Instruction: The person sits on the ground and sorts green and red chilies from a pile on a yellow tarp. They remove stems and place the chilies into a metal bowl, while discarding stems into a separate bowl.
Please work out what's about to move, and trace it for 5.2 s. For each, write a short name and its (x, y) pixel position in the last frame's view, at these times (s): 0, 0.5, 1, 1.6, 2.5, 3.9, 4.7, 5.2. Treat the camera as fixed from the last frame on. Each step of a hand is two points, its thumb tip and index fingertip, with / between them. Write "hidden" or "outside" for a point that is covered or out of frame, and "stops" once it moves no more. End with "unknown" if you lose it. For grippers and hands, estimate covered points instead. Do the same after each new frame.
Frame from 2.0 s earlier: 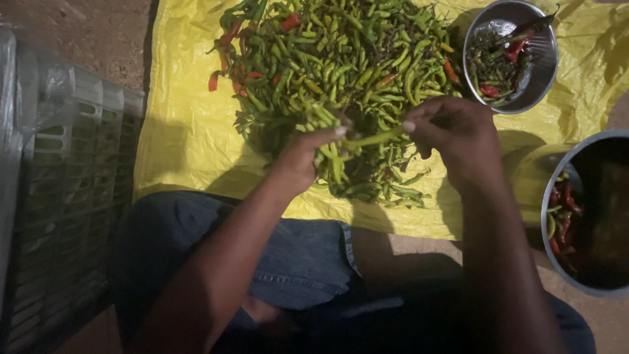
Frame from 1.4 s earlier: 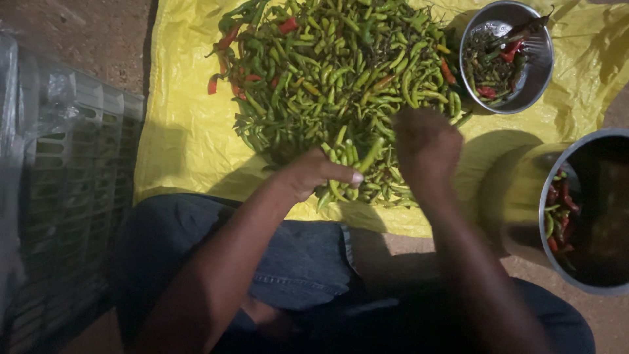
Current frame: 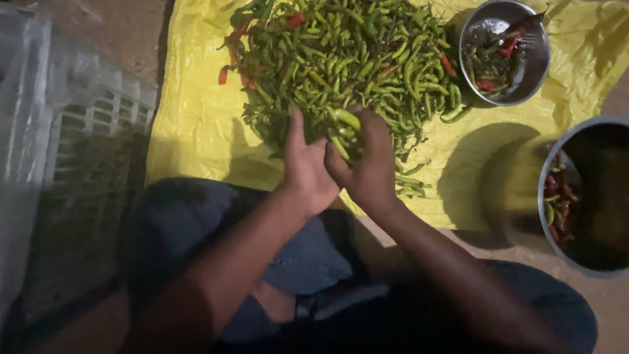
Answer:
bunch of green chilies: (343, 131) (354, 127) (376, 133) outside (562, 202) stops
left hand: (290, 113)/(355, 119) (277, 193)/(354, 176) (363, 258)/(372, 227) (348, 348)/(346, 330) outside (340, 291)/(319, 251) (267, 353)/(252, 290) outside/(264, 353)
right hand: (331, 149)/(355, 112) (340, 223)/(364, 195) (345, 260)/(351, 240) outside (416, 314)/(443, 269) (539, 265)/(545, 250) (465, 352)/(505, 335) outside

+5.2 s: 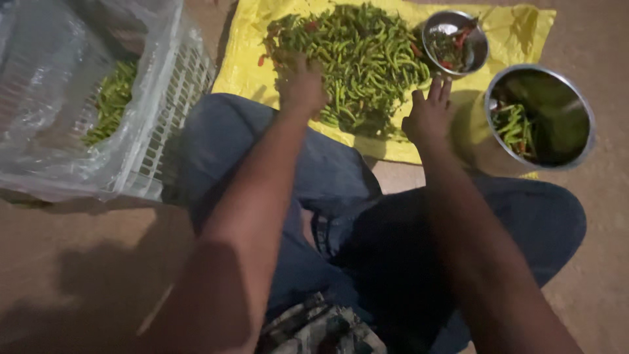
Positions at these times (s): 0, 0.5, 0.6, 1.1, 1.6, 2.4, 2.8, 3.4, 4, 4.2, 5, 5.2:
handful of green chilies: hidden hidden hidden hidden (345, 57) (351, 42) (358, 54) (351, 53) (348, 49) (356, 51) (342, 41) (342, 52)
left hand: (330, 99)/(320, 62) (311, 83)/(304, 55) (294, 87)/(287, 69) (329, 47)/(322, 45) (351, 61)/(341, 65) (355, 53)/(354, 59) (359, 60)/(355, 67) (352, 56)/(353, 62) (353, 53)/(349, 62) (358, 61)/(355, 62) (349, 44)/(356, 43) (348, 47)/(353, 44)
right hand: (407, 114)/(412, 88) (387, 31)/(397, 7) (370, 28)/outside (382, 71)/(385, 62) (354, 73)/(351, 57) (363, 40)/(361, 43) (372, 35)/(375, 43) (373, 67)/(383, 65) (362, 70)/(365, 70) (365, 50)/(364, 51) (368, 85)/(372, 86) (362, 88)/(367, 87)

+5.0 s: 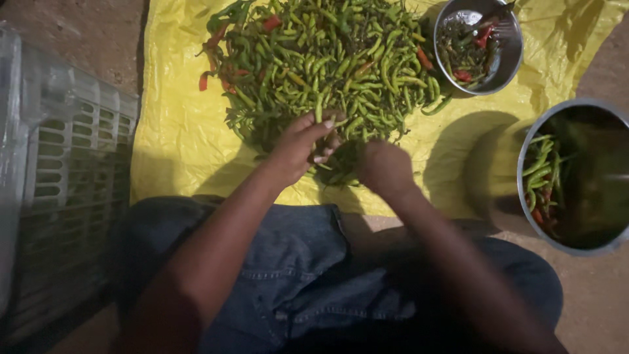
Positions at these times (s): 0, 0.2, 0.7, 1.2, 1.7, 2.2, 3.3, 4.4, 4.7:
handful of green chilies: (319, 118) (319, 133) (316, 125) (321, 121) (315, 121) (327, 127) (296, 115) (293, 127) (297, 125)
left hand: (330, 125)/(341, 119) (329, 128)/(337, 118) (330, 121)/(341, 117) (334, 127)/(341, 122) (342, 136)/(341, 132) (345, 139)/(338, 133) (312, 112)/(314, 103) (296, 102)/(293, 120) (305, 105)/(313, 118)
right hand: (361, 163)/(367, 161) (352, 167)/(359, 164) (368, 119)/(375, 124) (347, 132)/(353, 139) (351, 133)/(347, 128) (354, 134)/(356, 135) (358, 162)/(367, 166) (337, 161)/(344, 146) (338, 158)/(342, 152)

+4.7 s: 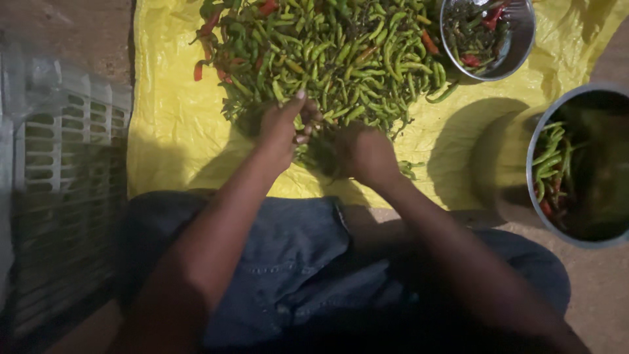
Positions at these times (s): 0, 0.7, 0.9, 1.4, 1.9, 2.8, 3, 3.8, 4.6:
handful of green chilies: (294, 115) (326, 118) (334, 121) (315, 115) (312, 105) (315, 107) stops
left hand: (302, 93)/(310, 107) (340, 136)/(336, 130) (341, 137)/(341, 133) (319, 117)/(329, 119) (325, 113)/(326, 110) (339, 116)/(332, 110) (338, 116)/(332, 114) (339, 117)/(327, 115) (331, 113)/(337, 110)
right hand: (338, 148)/(342, 143) (355, 118)/(360, 127) (362, 124)/(361, 121) (389, 179)/(393, 158) (370, 117)/(374, 126) (354, 122)/(355, 117) (348, 124)/(351, 124) (347, 134)/(347, 133) (369, 102)/(371, 104)

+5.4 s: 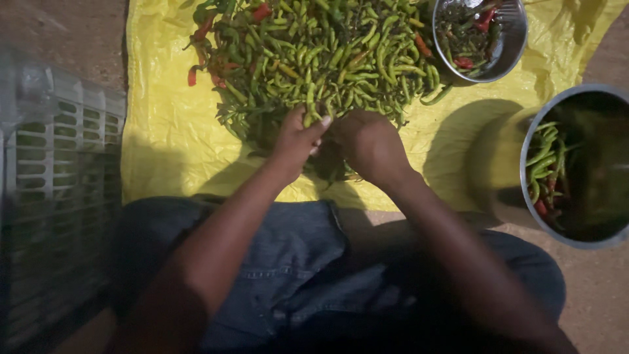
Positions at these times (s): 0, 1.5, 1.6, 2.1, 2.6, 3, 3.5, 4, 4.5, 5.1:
handful of green chilies: (313, 114) (318, 116) (318, 116) (323, 123) (304, 116) (307, 114) (309, 120) (315, 122) stops
left hand: (328, 121)/(325, 115) (332, 127)/(334, 115) (331, 128)/(332, 123) (334, 137)/(330, 136) (317, 109)/(313, 111) (332, 121)/(335, 113) (334, 123)/(326, 116) (334, 126)/(327, 123) (331, 132)/(327, 126) (336, 131)/(318, 125)
right hand: (339, 141)/(338, 136) (349, 117)/(348, 111) (348, 115)/(348, 112) (401, 89)/(409, 91) (354, 123)/(356, 111) (340, 130)/(338, 127) (351, 111)/(356, 120) (351, 117)/(347, 111) (347, 118)/(347, 117) (391, 94)/(390, 99)

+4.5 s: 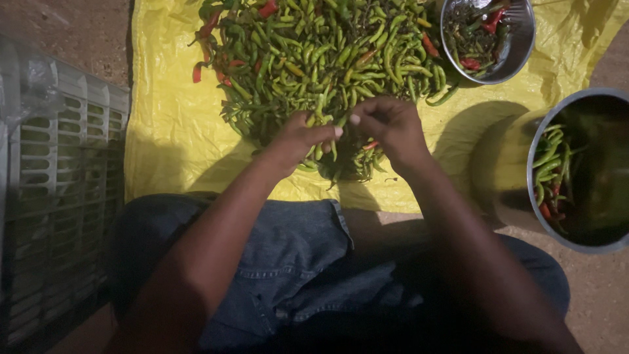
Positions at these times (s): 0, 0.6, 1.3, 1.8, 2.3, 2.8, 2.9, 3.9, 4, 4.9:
handful of green chilies: (322, 124) (324, 120) (311, 113) (315, 118) (320, 118) (318, 117) (320, 118) (314, 130) (314, 130) (324, 122)
left hand: (337, 132)/(333, 126) (342, 131)/(323, 125) (330, 120)/(326, 110) (336, 125)/(330, 114) (343, 132)/(333, 113) (340, 114)/(312, 104) (340, 121)/(340, 119) (330, 132)/(332, 130) (327, 130)/(334, 126) (340, 139)/(328, 126)
right hand: (354, 119)/(354, 118) (399, 95)/(398, 100) (362, 121)/(369, 113) (343, 129)/(352, 130) (348, 124)/(347, 123) (368, 98)/(367, 113) (366, 101)/(357, 114) (359, 117)/(358, 127) (371, 99)/(368, 114) (353, 122)/(352, 122)

